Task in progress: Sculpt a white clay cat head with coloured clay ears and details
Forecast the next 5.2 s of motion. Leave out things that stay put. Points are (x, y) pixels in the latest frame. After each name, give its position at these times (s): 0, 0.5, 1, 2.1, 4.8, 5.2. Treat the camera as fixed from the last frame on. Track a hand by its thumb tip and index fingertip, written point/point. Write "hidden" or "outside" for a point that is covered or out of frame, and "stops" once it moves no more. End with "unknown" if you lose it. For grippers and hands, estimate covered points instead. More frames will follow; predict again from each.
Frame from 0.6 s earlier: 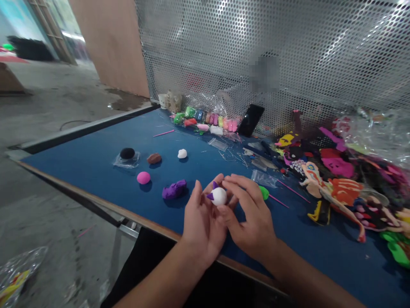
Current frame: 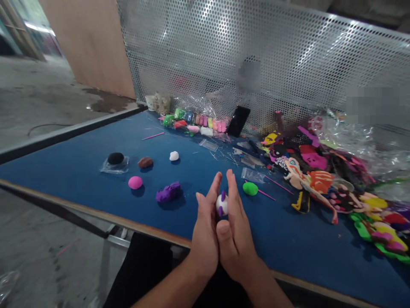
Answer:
white clay cat head with purple ears: (222, 204) (225, 204) (227, 208) (222, 194) (213, 193) (214, 193)
left hand: (199, 190)/(221, 176) (204, 204)/(214, 173) (230, 217)/(217, 172) (217, 200)/(218, 180) (163, 198)/(162, 195) (177, 196)/(180, 180)
right hand: (216, 222)/(231, 177) (223, 222)/(233, 179) (245, 185)/(225, 185) (219, 203)/(223, 181) (213, 205)/(214, 192) (214, 206)/(211, 188)

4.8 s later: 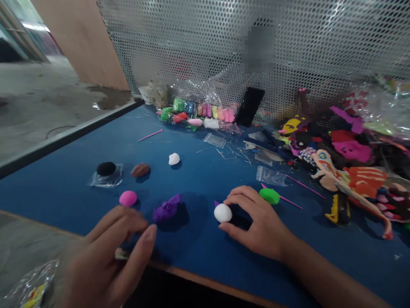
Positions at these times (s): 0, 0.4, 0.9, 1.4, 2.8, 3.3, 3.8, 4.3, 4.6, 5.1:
white clay cat head with purple ears: (222, 212) (224, 213) (222, 215) (221, 216) (223, 222) stops
purple clay lump: (167, 210) (169, 207) (166, 210) (167, 210) (164, 204) (183, 220) (187, 252) (182, 248) (179, 245) hidden
left hand: (157, 228)/(156, 224) (178, 216)/(179, 195) (174, 216)/(177, 199) (174, 217)/(176, 200) (169, 211)/(167, 189) (183, 224)/(186, 197) (204, 247)/(215, 232) (196, 227)/(208, 229) (203, 232)/(204, 240) (210, 248)/(203, 266)
right hand: (223, 224)/(224, 207) (225, 225)/(220, 203) (230, 226)/(216, 206) (230, 232)/(216, 211) (246, 215)/(234, 196) (198, 240)/(198, 206) (207, 270)/(196, 249) (215, 236)/(200, 236) (215, 235)/(202, 238) (209, 247)/(199, 247)

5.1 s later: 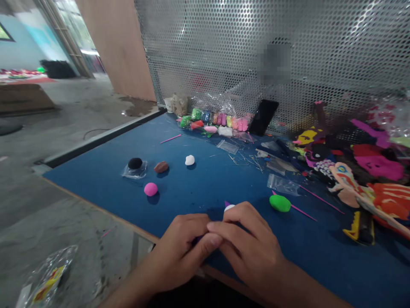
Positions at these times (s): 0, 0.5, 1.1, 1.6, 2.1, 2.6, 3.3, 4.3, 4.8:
pink clay ball: (151, 189) (151, 189) (151, 189) (161, 197) (213, 236) (216, 234) (212, 237) (149, 186) (161, 193)
left hand: (219, 236)/(212, 252) (188, 196)/(202, 179) (217, 206)/(215, 179) (171, 202)/(169, 187) (226, 239)/(227, 233) (220, 225)/(225, 223) (222, 227)/(231, 239) (162, 192)/(158, 181) (171, 204)/(172, 189)
right hand: (218, 234)/(210, 231) (239, 222)/(230, 219) (252, 195)/(247, 195) (241, 213)/(235, 212) (227, 251)/(218, 239) (234, 233)/(225, 234) (246, 227)/(241, 244) (236, 207)/(234, 213) (239, 208)/(235, 211)

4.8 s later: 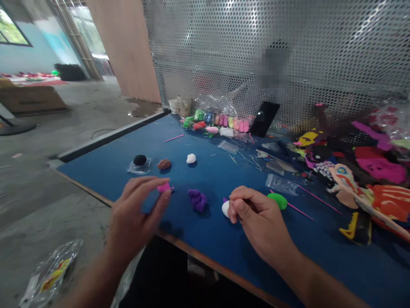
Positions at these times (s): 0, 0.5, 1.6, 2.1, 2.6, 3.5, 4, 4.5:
white clay cat head with purple ears: (227, 208) (227, 208) (227, 208) (227, 208) (227, 208) (233, 218) (234, 221) (233, 222)
tiny pink clay bit: hidden hidden hidden (221, 217) (238, 253) hidden hidden hidden
left hand: (172, 195)/(173, 182) (224, 219)/(235, 217) (219, 213)/(227, 214) (214, 217)/(222, 223) (231, 255)/(238, 258) (237, 247)/(240, 245) (235, 251)/(241, 251) (234, 252)/(241, 251)
right hand: (234, 200)/(231, 203) (236, 217)/(229, 223) (226, 209)/(224, 223) (238, 194)/(237, 217) (248, 183)/(246, 185) (291, 232)/(290, 222) (281, 226)/(272, 236) (259, 224)/(254, 217)

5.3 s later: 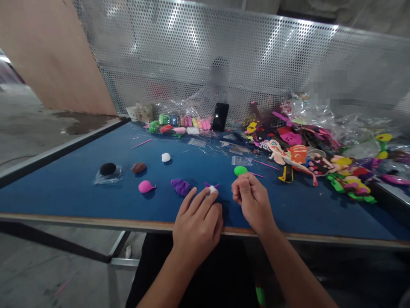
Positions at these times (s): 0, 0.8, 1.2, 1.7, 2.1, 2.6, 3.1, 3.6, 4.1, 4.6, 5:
right hand: (240, 177)/(236, 192) (231, 181)/(230, 180) (228, 184)/(225, 182) (227, 182)/(227, 187) (220, 187)/(219, 189) (216, 189)/(211, 191) (218, 190)/(214, 186) (219, 186)/(217, 190) (218, 191)/(212, 192) (225, 195)/(211, 191) (225, 195)/(211, 190)

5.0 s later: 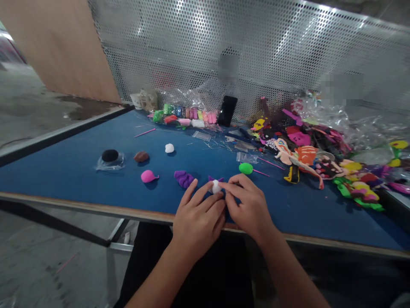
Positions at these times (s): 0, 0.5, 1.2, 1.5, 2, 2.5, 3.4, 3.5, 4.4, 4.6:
left hand: (222, 207)/(228, 205) (222, 207)/(229, 205) (200, 238)/(202, 254) (216, 238)/(216, 257) (217, 238)/(213, 268) (215, 228)/(217, 241) (213, 225)/(217, 237) (213, 226)/(218, 235) (220, 188)/(206, 165) (222, 189)/(212, 163)
right hand: (230, 191)/(216, 185) (229, 187)/(221, 174) (230, 187)/(228, 170) (222, 247)/(213, 231) (225, 240)/(216, 234) (223, 238)/(215, 233) (232, 233)/(228, 242) (231, 230)/(223, 236) (248, 208)/(245, 207) (252, 200)/(250, 203)

